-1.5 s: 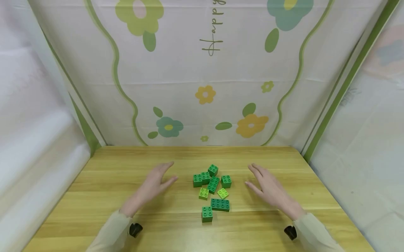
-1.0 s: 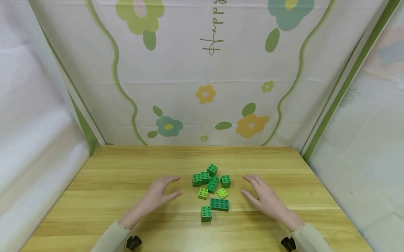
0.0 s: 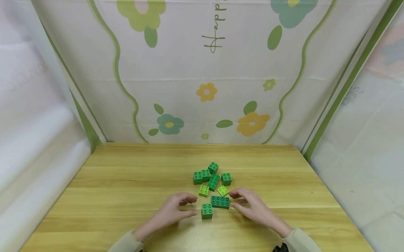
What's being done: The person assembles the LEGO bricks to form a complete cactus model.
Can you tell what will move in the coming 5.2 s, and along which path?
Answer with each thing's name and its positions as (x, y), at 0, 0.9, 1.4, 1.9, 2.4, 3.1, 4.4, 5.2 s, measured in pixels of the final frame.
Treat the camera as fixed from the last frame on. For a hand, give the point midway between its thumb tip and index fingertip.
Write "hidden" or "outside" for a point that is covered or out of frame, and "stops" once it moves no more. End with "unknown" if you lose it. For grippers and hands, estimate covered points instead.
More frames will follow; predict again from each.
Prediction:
left hand: (197, 208) (205, 213) stops
right hand: (231, 202) (227, 205) (225, 206) (223, 207) (222, 206) (225, 202) (218, 206) (214, 208)

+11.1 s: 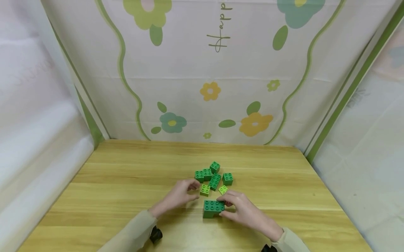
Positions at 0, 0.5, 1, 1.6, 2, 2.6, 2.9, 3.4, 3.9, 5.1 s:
lime 2x2 brick: (205, 190) (205, 190) (205, 190) (205, 190) (204, 190) (203, 189) (204, 188) (206, 191) (208, 196) (209, 202)
left hand: (200, 194) (201, 190) (204, 191) (204, 191) (203, 191) (202, 190) (202, 190) (204, 193) (206, 199) (207, 206)

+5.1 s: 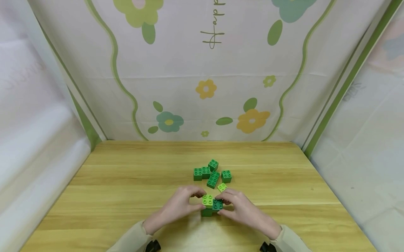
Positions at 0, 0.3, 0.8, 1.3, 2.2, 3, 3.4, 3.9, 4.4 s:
left hand: (206, 204) (206, 205) (207, 206) (207, 206) (207, 206) (207, 206) (208, 200) (204, 187) (208, 188)

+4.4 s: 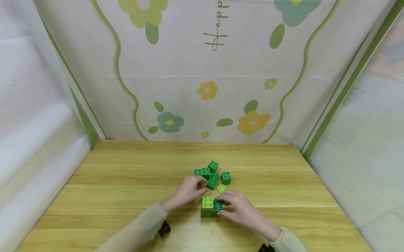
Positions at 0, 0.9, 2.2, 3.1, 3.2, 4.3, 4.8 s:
green 2x4 flat brick: (213, 181) (212, 180) (208, 184) (201, 186) (200, 186) (200, 190) (201, 195)
left hand: (208, 189) (212, 189) (207, 187) (198, 190) (197, 189) (196, 194) (197, 199)

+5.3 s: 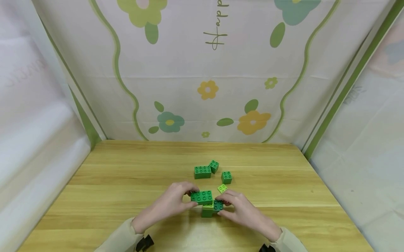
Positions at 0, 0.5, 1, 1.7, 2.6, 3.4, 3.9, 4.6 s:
left hand: (198, 201) (199, 203) (199, 203) (201, 201) (202, 202) (202, 204) (202, 199) (192, 177)

